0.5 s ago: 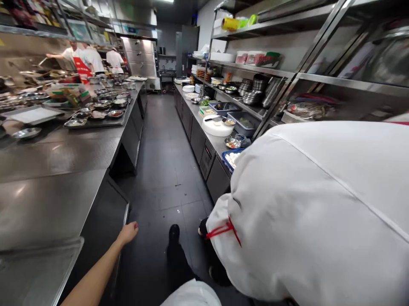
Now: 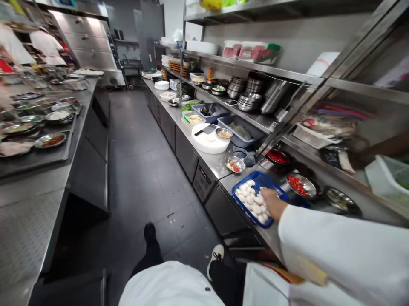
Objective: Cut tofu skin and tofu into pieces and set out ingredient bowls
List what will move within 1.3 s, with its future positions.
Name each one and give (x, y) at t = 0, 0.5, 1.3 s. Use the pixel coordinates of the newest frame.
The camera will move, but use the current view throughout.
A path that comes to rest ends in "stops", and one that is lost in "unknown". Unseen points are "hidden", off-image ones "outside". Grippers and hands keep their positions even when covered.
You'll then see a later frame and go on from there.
cleaver with black handle: (206, 130) (206, 130) (222, 128)

